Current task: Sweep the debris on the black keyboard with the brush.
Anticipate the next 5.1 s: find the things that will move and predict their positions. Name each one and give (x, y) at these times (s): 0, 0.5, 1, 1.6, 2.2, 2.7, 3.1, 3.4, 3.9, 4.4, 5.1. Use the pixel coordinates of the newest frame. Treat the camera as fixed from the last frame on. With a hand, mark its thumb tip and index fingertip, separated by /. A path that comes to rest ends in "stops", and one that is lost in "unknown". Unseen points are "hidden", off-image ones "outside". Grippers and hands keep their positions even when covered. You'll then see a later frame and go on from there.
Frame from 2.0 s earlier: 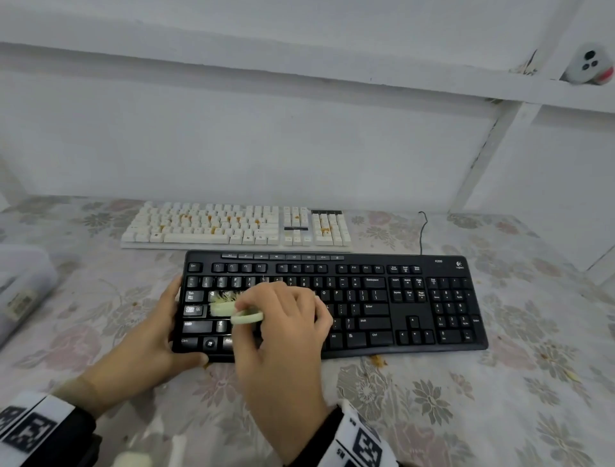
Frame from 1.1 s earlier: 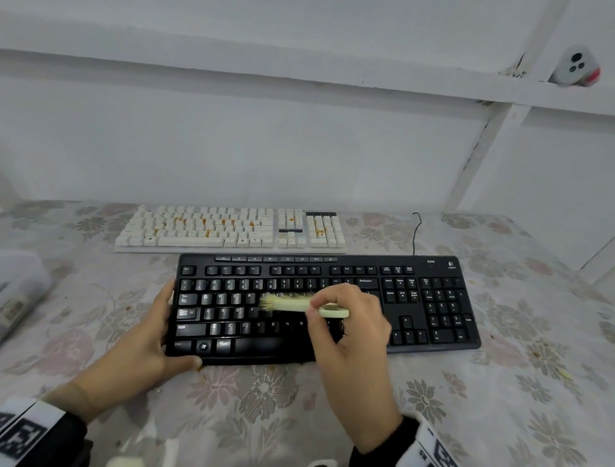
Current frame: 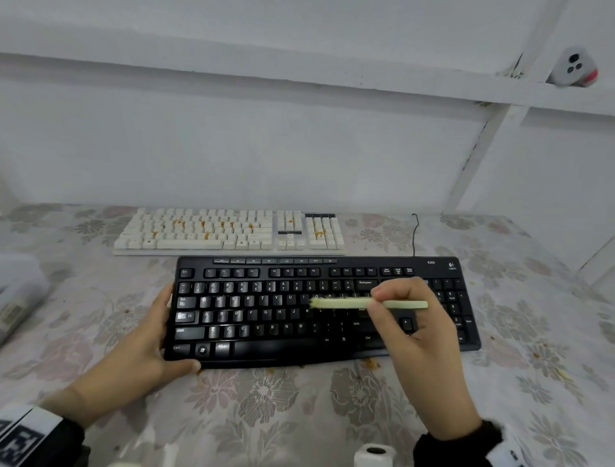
green hand brush with yellow bristles: (354, 303) (405, 303) (426, 302) (458, 296) (491, 292) (397, 291) (180, 326) (214, 319) (193, 335) (264, 329) (298, 327)
right hand: (371, 304)/(374, 305) (421, 301)/(426, 301) (449, 303)/(455, 303) (486, 295)/(497, 298) (513, 288)/(523, 292) (409, 288)/(419, 290) (186, 328)/(191, 320) (217, 327)/(218, 325) (202, 338)/(207, 335) (270, 336)/(268, 336) (309, 333)/(311, 329)

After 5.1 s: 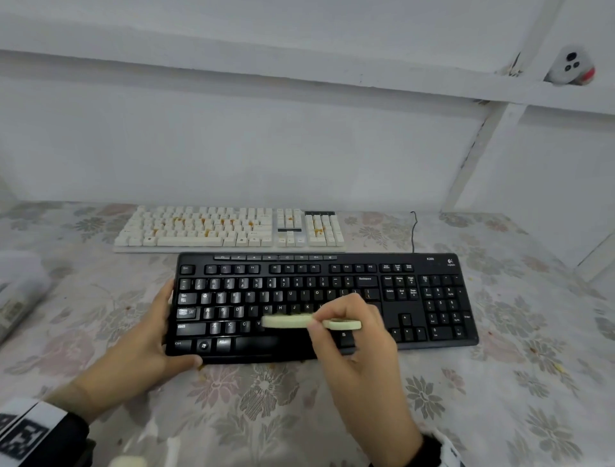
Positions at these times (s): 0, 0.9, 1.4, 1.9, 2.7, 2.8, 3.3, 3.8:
green hand brush with yellow bristles: (300, 321) (378, 316) (448, 317) (486, 309) (371, 308) (294, 318) (224, 331) (193, 341)
right hand: (310, 326)/(312, 323) (387, 321)/(392, 326) (470, 317)/(476, 314) (511, 301)/(520, 304) (380, 309)/(386, 310) (299, 322)/(302, 316) (232, 343)/(229, 337) (209, 347)/(207, 341)

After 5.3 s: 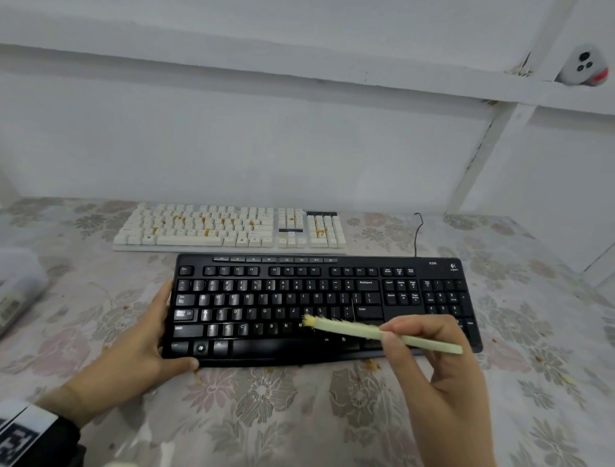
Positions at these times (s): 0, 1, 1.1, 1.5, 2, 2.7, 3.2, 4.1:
green hand brush with yellow bristles: (360, 330) (440, 333) (443, 330) (456, 332) (497, 332) (273, 342) (266, 360) (346, 352)
right hand: (381, 341)/(389, 345) (449, 331)/(462, 336) (480, 344)/(475, 331) (483, 336)/(488, 334) (525, 325)/(527, 327) (283, 348)/(289, 342) (272, 360)/(277, 365) (361, 356)/(370, 361)

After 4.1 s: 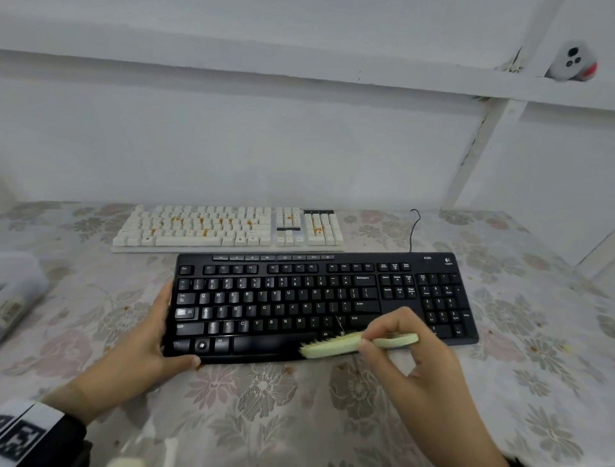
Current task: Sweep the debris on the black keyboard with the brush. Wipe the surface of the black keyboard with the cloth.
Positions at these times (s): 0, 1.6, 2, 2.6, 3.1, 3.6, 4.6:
green hand brush with yellow bristles: (344, 344) (461, 330) (477, 331) (555, 336) (510, 329) (491, 318) (182, 282)
left hand: (202, 363)/(189, 269) (200, 367)/(190, 273) (201, 368)/(191, 273) (199, 368)/(193, 277) (195, 370)/(192, 293) (200, 373)/(194, 301) outside
right hand: (359, 348)/(367, 351) (486, 329)/(496, 328) (508, 322)/(516, 325) (579, 310)/(582, 325) (537, 324)/(543, 316) (559, 324)/(514, 299) (97, 224)/(121, 229)

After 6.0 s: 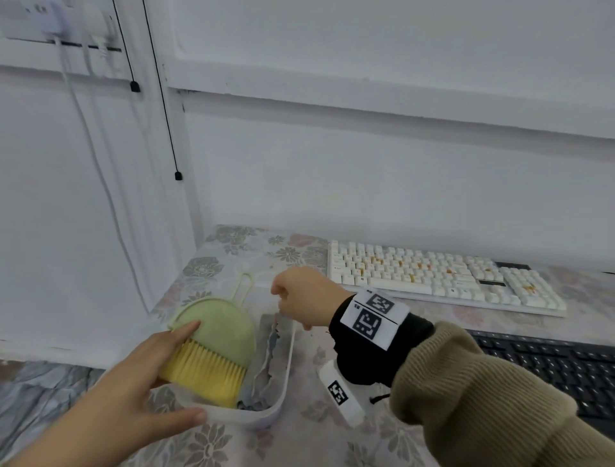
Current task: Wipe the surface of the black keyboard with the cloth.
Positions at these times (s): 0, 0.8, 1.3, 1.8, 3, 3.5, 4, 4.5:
black keyboard: (586, 376) (586, 376) (586, 376) (586, 376) (607, 392) outside (598, 395) (598, 394)
gray cloth: (264, 361) (268, 352) (399, 254) (576, 338) (570, 347) (488, 347) outside (446, 330)
left hand: (198, 435)/(199, 312) (196, 436)/(202, 324) (160, 439)/(166, 339) (336, 381)/(321, 300) (508, 436)/(510, 356) (516, 445)/(505, 358) (505, 442)/(482, 355) (491, 437)/(479, 356)
right hand: (286, 295)/(276, 290) (279, 317)/(295, 309) (412, 229)/(420, 223) (564, 307)/(572, 299) (521, 319)/(540, 338) (457, 321)/(461, 326) outside (442, 316)/(436, 321)

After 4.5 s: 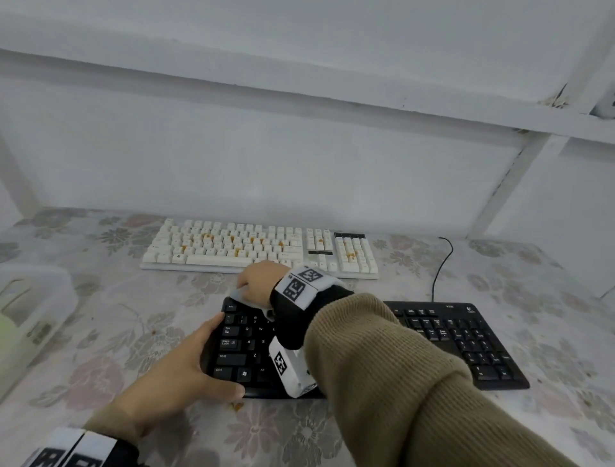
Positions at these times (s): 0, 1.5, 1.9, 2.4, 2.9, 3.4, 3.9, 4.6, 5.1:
gray cloth: (246, 300) (398, 306) (451, 306) (449, 306) (339, 300) (269, 304) (367, 301) (312, 304) hidden
left hand: (238, 396)/(241, 322) (244, 416)/(238, 310) (249, 419)/(243, 317) (250, 412)/(242, 314) (247, 414)/(240, 312) (235, 398)/(241, 325) (237, 396)/(239, 319) (245, 412)/(237, 313) (240, 410)/(237, 312)
right hand: (242, 287)/(247, 292) (389, 296)/(390, 302) (448, 294)/(439, 295) (435, 297)/(437, 302) (313, 287)/(312, 289) (273, 294)/(284, 309) (367, 291)/(373, 304) (313, 295)/(323, 308) (257, 287)/(261, 292)

